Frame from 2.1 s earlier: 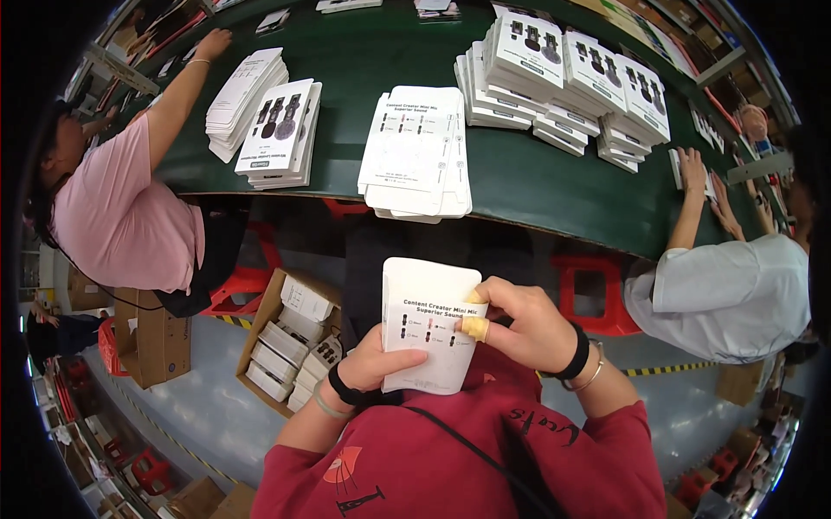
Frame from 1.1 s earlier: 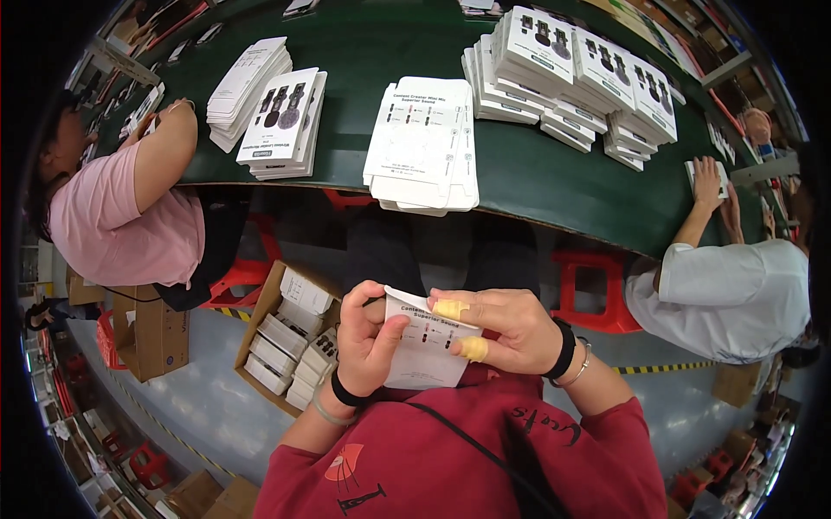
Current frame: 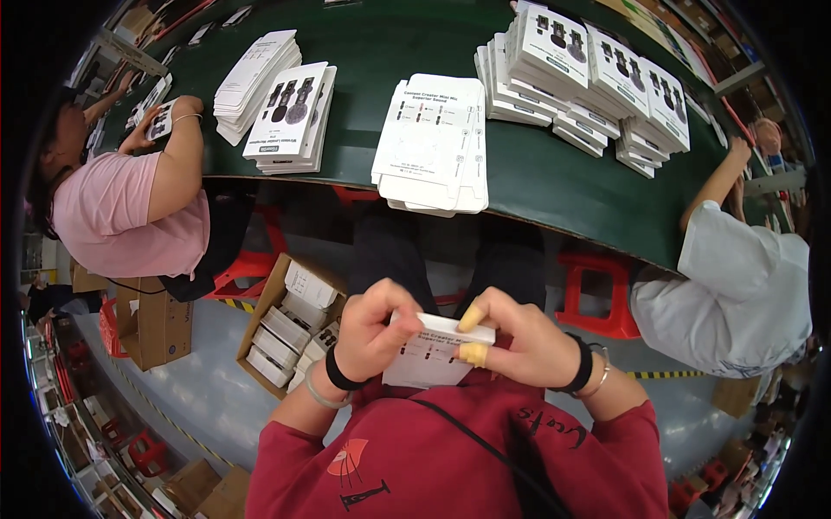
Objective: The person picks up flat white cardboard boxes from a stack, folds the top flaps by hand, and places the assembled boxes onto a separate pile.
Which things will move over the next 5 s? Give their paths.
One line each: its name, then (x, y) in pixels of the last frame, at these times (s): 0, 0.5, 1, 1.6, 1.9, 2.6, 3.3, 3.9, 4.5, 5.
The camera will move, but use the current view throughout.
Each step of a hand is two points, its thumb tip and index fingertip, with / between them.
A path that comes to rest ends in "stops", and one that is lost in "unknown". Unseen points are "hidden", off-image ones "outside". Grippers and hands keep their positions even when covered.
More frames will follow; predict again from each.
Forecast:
white cardboard microphone box: (431, 350) (399, 263) (276, 109) stops
white cardboard microphone box: (432, 139) (432, 139) (432, 139) (432, 139) (407, 123) (445, 321) (452, 325) (447, 320) (446, 325) (451, 331)
left hand: (411, 315)/(410, 308) (355, 297)/(371, 260) (242, 151)/(242, 126) (387, 148)/(370, 130) (385, 122)/(377, 116) (426, 362)/(464, 312) (434, 362)/(483, 304) (439, 354)/(472, 305) (431, 341)/(440, 304) (412, 316)/(405, 279)
right hand: (466, 353)/(459, 330) (458, 301)/(432, 264) (447, 281)/(429, 252) (452, 269)/(435, 244) (478, 248)/(465, 220) (472, 326)/(479, 296) unknown

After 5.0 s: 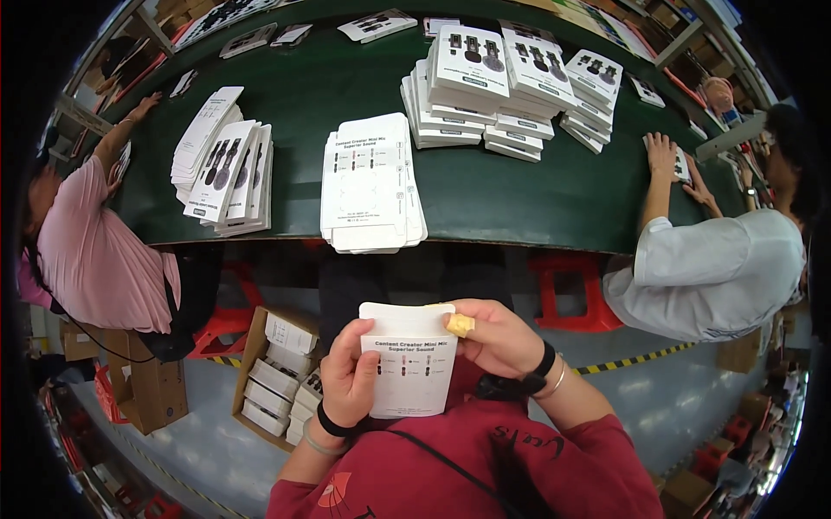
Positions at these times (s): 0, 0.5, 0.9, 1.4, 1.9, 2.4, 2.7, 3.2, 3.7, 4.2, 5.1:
white cardboard microphone box: (408, 361) (408, 375) (403, 373) (398, 382) (391, 385) (162, 307) (183, 171) (195, 179) stops
white cardboard microphone box: (369, 180) (369, 180) (369, 180) (369, 180) (369, 180) (369, 180) (369, 180) (369, 180) (357, 173) (402, 292) (409, 350)
left hand: (373, 351)/(360, 319) (378, 353)/(363, 326) (381, 349)/(374, 313) (385, 338)/(386, 336) (387, 352)/(373, 347) (188, 320)/(167, 285) (194, 208)/(182, 190) (211, 215)/(195, 195) (328, 175)/(315, 162) (385, 329)/(386, 300) (387, 352)/(384, 318)
right hand: (445, 315)/(418, 302) (437, 350)/(407, 329) (425, 360)/(403, 337) (426, 346)/(405, 335) (426, 365)/(421, 356) (452, 326)/(428, 303) (433, 355)/(409, 341) (430, 344)/(409, 334) (413, 328)/(393, 318) (428, 287)/(438, 261) (443, 347)/(441, 329)

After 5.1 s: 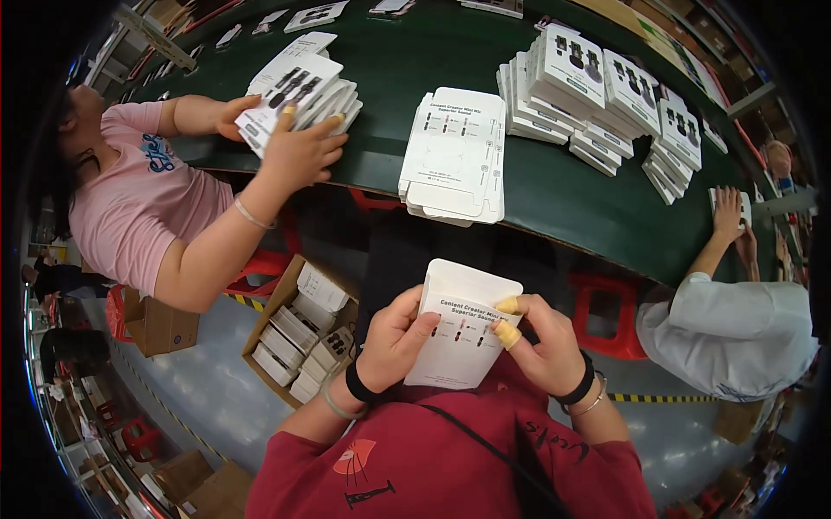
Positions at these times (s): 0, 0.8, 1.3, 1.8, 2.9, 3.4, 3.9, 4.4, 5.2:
white cardboard microphone box: (461, 326) (457, 330) (462, 333) (461, 346) (453, 354) (420, 335) (330, 117) stops
white cardboard microphone box: (454, 151) (454, 151) (454, 151) (454, 151) (454, 151) (454, 151) (454, 151) (439, 133) (452, 312)
left hand: (439, 323)/(443, 288) (425, 315)/(430, 294) (429, 319)/(433, 293) (433, 321)/(428, 280) (436, 309)/(430, 311) (389, 330)/(392, 297) (324, 158)/(317, 139) (420, 129)/(413, 121) (441, 347)/(487, 302)
right hand: (498, 330)/(500, 311) (495, 301)/(491, 262) (499, 303)/(473, 276) (488, 342)/(468, 316) (488, 323)/(483, 313) (509, 323)/(492, 294) (517, 225)/(506, 204) (517, 203)/(506, 184) (497, 311)/(507, 292)

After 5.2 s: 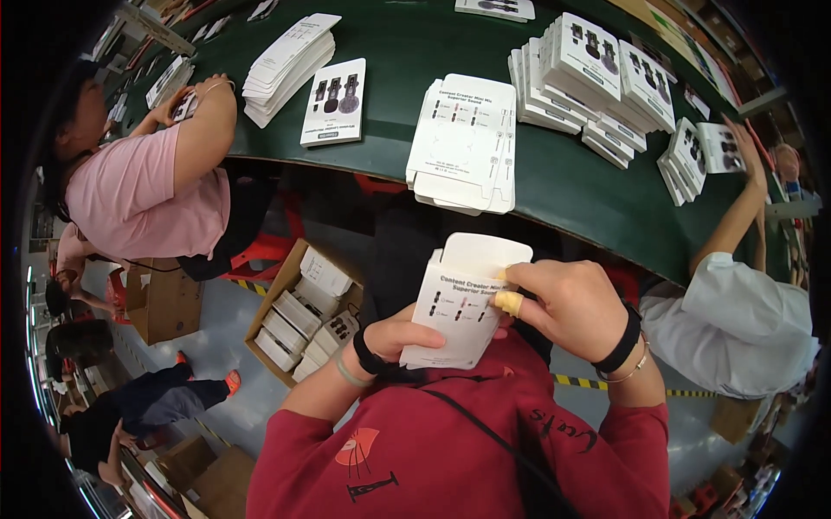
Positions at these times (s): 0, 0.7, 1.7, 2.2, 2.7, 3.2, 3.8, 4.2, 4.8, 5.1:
white cardboard microphone box: (461, 304) (467, 317) (463, 324) (468, 331) (462, 334) (446, 333) (397, 266) (327, 95) stops
white cardboard microphone box: (465, 140) (465, 140) (465, 140) (465, 140) (465, 140) (465, 140) (465, 140) (465, 140) (438, 116) (478, 213)
left hand: (449, 340)/(496, 294) (434, 298)/(432, 260) (433, 300)/(436, 277) (444, 295)/(454, 258) (444, 292)/(444, 288) (445, 317)/(424, 304) (361, 271)/(363, 235) (314, 130)/(310, 113) (420, 110)/(417, 105) (441, 241)/(437, 223)
right hand: (506, 304)/(517, 285) (529, 294)/(516, 264) (494, 298)/(475, 270) (495, 313)/(479, 288) (494, 307)/(489, 303) (477, 327)/(475, 310) (496, 293)/(484, 270) (502, 274)/(486, 260) (509, 230)/(496, 214) (511, 213)/(525, 189)

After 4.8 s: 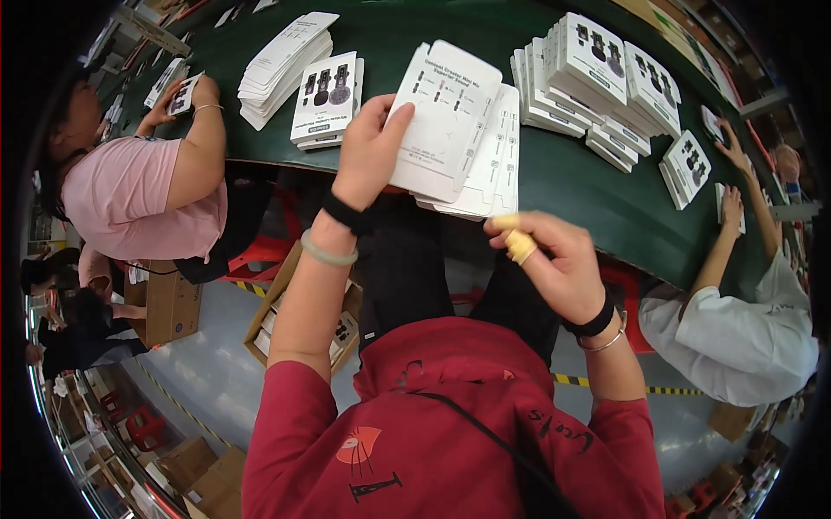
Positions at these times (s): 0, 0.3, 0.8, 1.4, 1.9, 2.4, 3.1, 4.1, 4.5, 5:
white cardboard microphone box: (440, 121) (482, 223) (466, 315) (468, 325) (468, 335) (471, 346) (479, 357) (661, 248) (656, 217) (654, 227)
white cardboard microphone box: hidden (465, 141) (465, 141) (465, 141) (465, 141) (465, 141) (465, 141) (465, 141) (449, 150) (509, 280)
left hand: (421, 115)/(418, 109) (444, 251)/(439, 233) (452, 351)/(497, 306) (440, 306)/(438, 275) (444, 318)/(446, 293) (439, 318)/(437, 273) (442, 314)/(430, 309) (460, 138)/(436, 126) (418, 133)/(414, 135) (468, 314)/(465, 287)
right hand: (513, 240)/(499, 223) (515, 224)/(529, 199) (509, 321)/(522, 299) (507, 323)/(510, 300) (502, 309)/(483, 284) (489, 330)/(473, 302) (490, 325)/(481, 323) (652, 287)/(666, 263) (635, 256)/(642, 235) (536, 284)/(549, 260)

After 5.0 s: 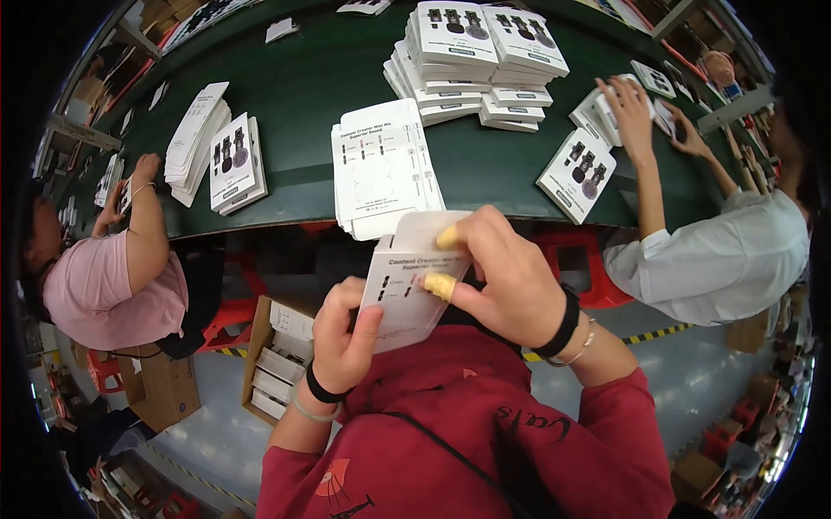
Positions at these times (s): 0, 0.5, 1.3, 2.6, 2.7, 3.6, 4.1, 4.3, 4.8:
white cardboard microphone box: (413, 280) (405, 332) (426, 344) (415, 368) (411, 366) (219, 155) stops
white cardboard microphone box: (384, 166) (384, 166) (384, 166) (384, 166) (384, 166) (384, 166) (382, 164) (358, 158) (411, 287)
left hand: (388, 324)/(377, 299) (397, 370)/(439, 311) (391, 337)/(384, 299) (403, 334)/(394, 327) (402, 339)/(390, 333) (221, 191)/(211, 178) (359, 175)/(344, 162) (334, 156)/(333, 151) (396, 317)/(404, 279)
right hand: (438, 276)/(442, 248) (453, 322)/(459, 303) (458, 299)/(428, 280) (443, 329)/(428, 312) (444, 335)/(430, 314) (447, 291)/(423, 280) (420, 270)/(401, 257) (426, 263)/(406, 248) (432, 273)/(434, 242)

